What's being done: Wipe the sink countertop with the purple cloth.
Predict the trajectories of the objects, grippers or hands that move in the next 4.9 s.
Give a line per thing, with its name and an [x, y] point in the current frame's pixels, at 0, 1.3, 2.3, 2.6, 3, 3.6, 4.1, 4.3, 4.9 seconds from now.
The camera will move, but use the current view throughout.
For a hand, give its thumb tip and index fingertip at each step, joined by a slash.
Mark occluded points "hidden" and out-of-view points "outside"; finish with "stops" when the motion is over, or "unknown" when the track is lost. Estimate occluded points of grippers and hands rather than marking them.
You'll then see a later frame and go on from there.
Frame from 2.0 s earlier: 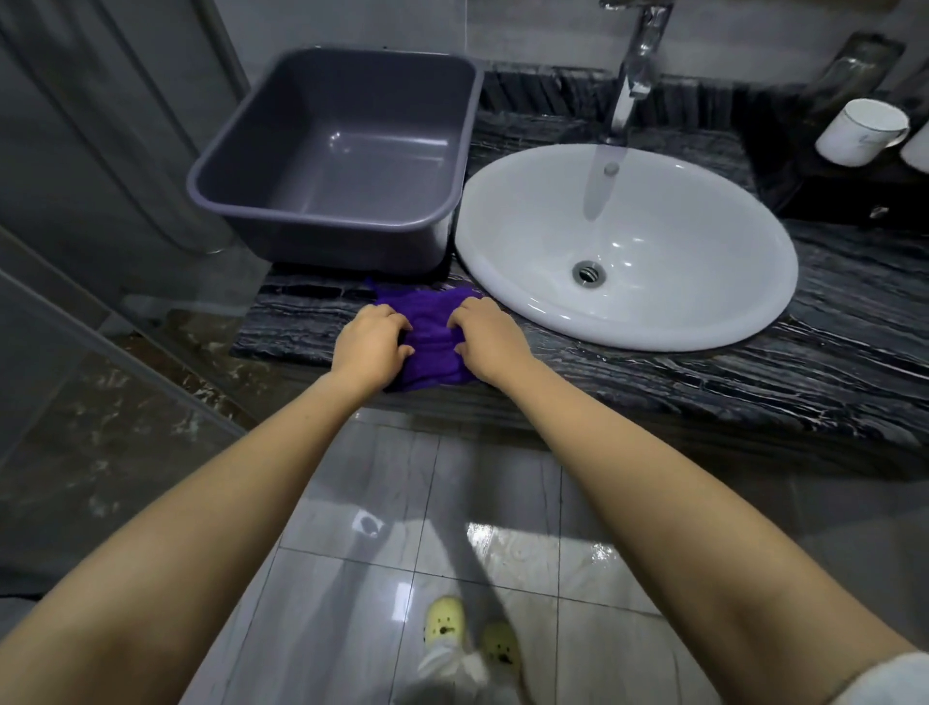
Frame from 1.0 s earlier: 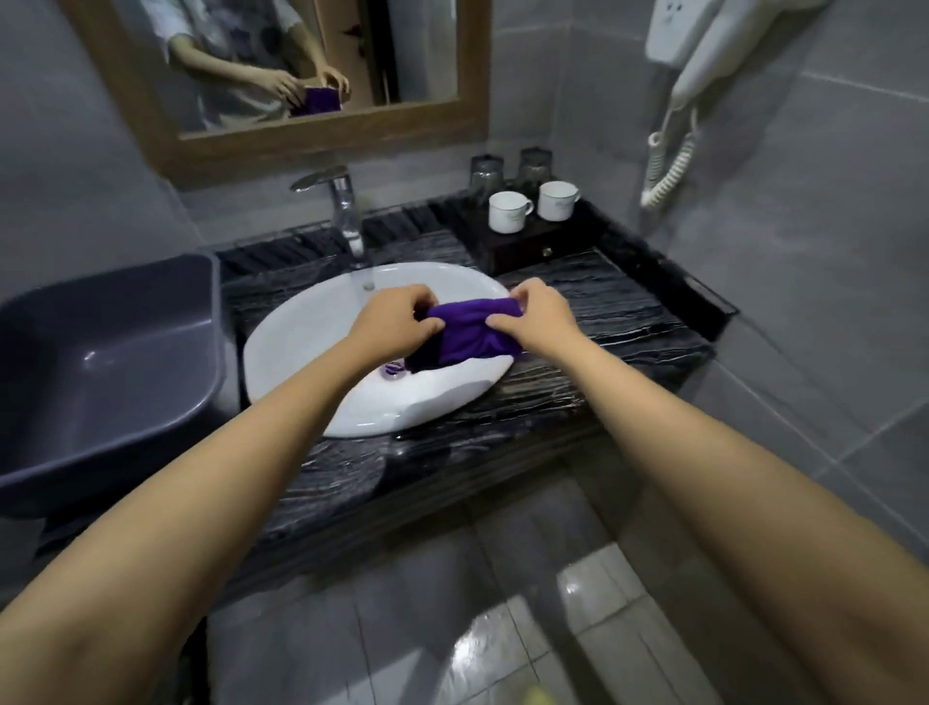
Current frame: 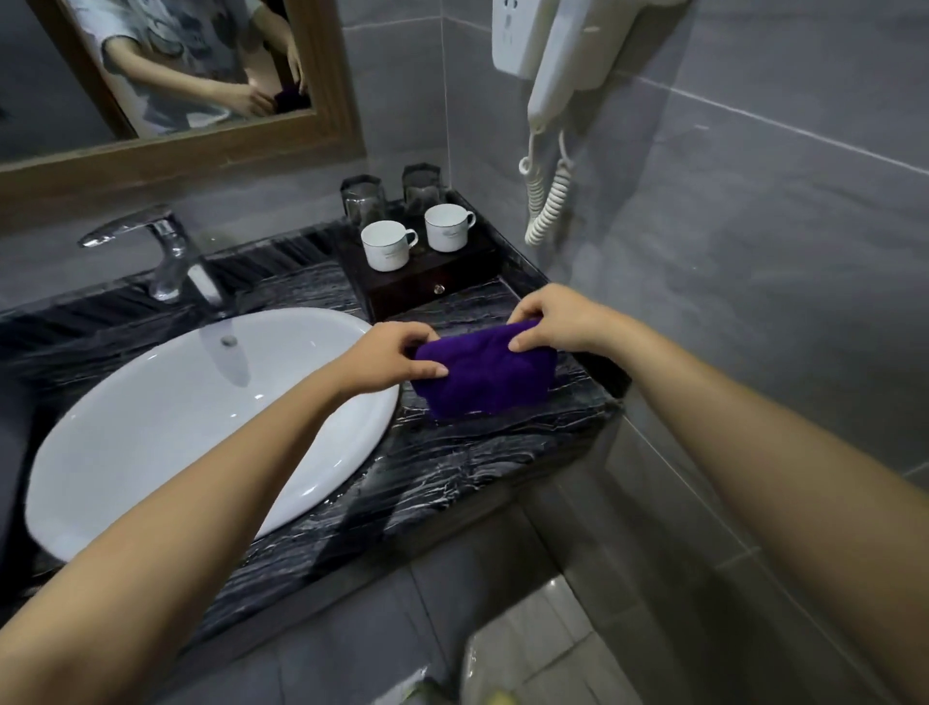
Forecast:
purple cloth: [485, 371] [489, 397] [512, 421] [520, 364] [473, 379] [433, 453] [466, 401] [468, 393] [419, 460]
left hand: [447, 375]/[440, 363] [406, 369]/[390, 339] [403, 365]/[388, 338] [402, 365]/[389, 338] [401, 365]/[389, 339] [400, 364]/[387, 337] [400, 365]/[387, 337] [402, 365]/[387, 337] [273, 474]/[261, 436]
right hand: [509, 348]/[505, 338] [468, 398]/[459, 380] [489, 435]/[479, 405] [490, 370]/[489, 342] [440, 384]/[437, 356] [398, 466]/[399, 424] [437, 410]/[432, 378] [437, 402]/[435, 371] [378, 472]/[398, 427]

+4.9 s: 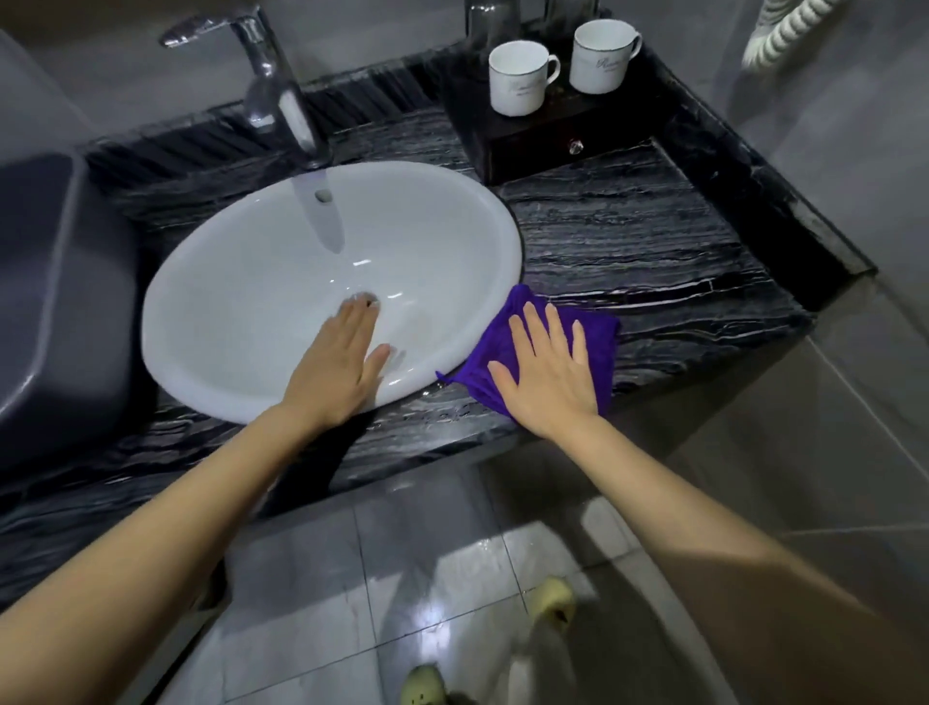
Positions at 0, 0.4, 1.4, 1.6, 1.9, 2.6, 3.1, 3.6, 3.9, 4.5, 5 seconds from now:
purple cloth: [541, 353] [489, 397] [355, 461] [336, 465] [369, 455] [344, 455] [391, 443] [372, 462] [329, 534] [350, 455] [345, 451]
left hand: [381, 347]/[366, 303] [264, 385]/[254, 346] [260, 390]/[253, 348] [261, 390]/[253, 347] [254, 394]/[258, 353] [244, 390]/[246, 356] [243, 391]/[244, 354] [250, 386]/[252, 348] [301, 505]/[308, 495] [308, 440]/[308, 430] [241, 396]/[238, 363]
right hand: [495, 360]/[519, 313] [447, 404]/[485, 355] [317, 481]/[348, 442] [306, 489]/[305, 455] [349, 462]/[354, 430] [310, 491]/[304, 451] [359, 468]/[354, 439] [347, 446]/[368, 416] [284, 546]/[317, 478] [375, 435]/[376, 401] [262, 475]/[341, 427]

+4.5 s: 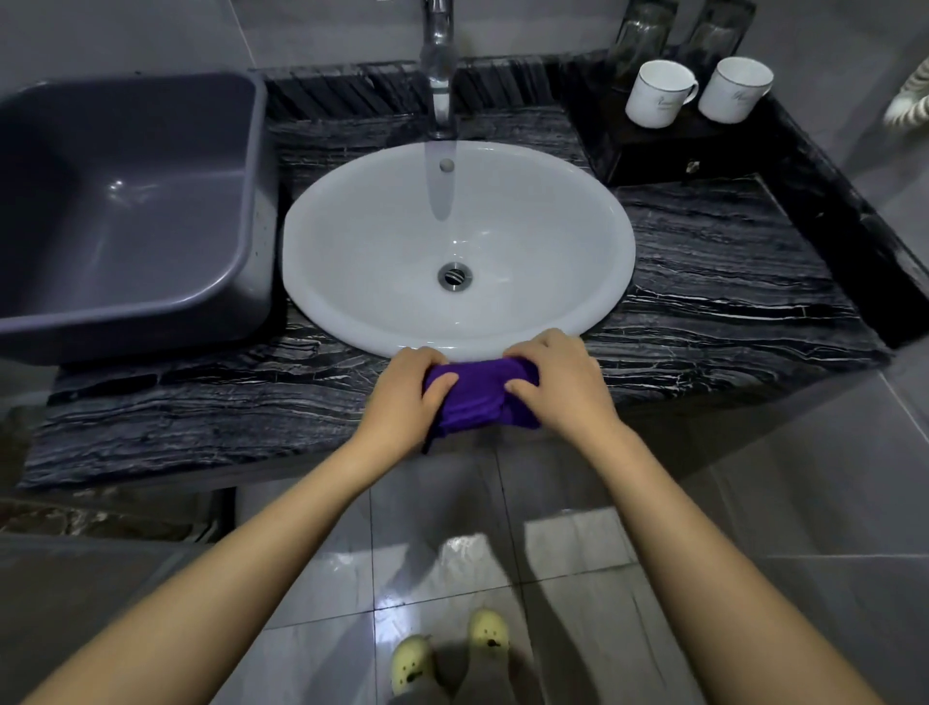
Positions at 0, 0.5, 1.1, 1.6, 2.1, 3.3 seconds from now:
purple cloth: [480, 395] [465, 395] [515, 392] [434, 407] [408, 417] [186, 398]
left hand: [449, 374]/[444, 366] [373, 328]/[369, 299] [374, 327]/[369, 298] [369, 352]/[367, 320] [372, 417]/[357, 404] [101, 402]/[108, 385]
right hand: [508, 381]/[506, 353] [390, 400]/[460, 373] [499, 391]/[513, 371] [387, 422]/[417, 386] [434, 395]/[418, 364] [251, 378]/[262, 366]

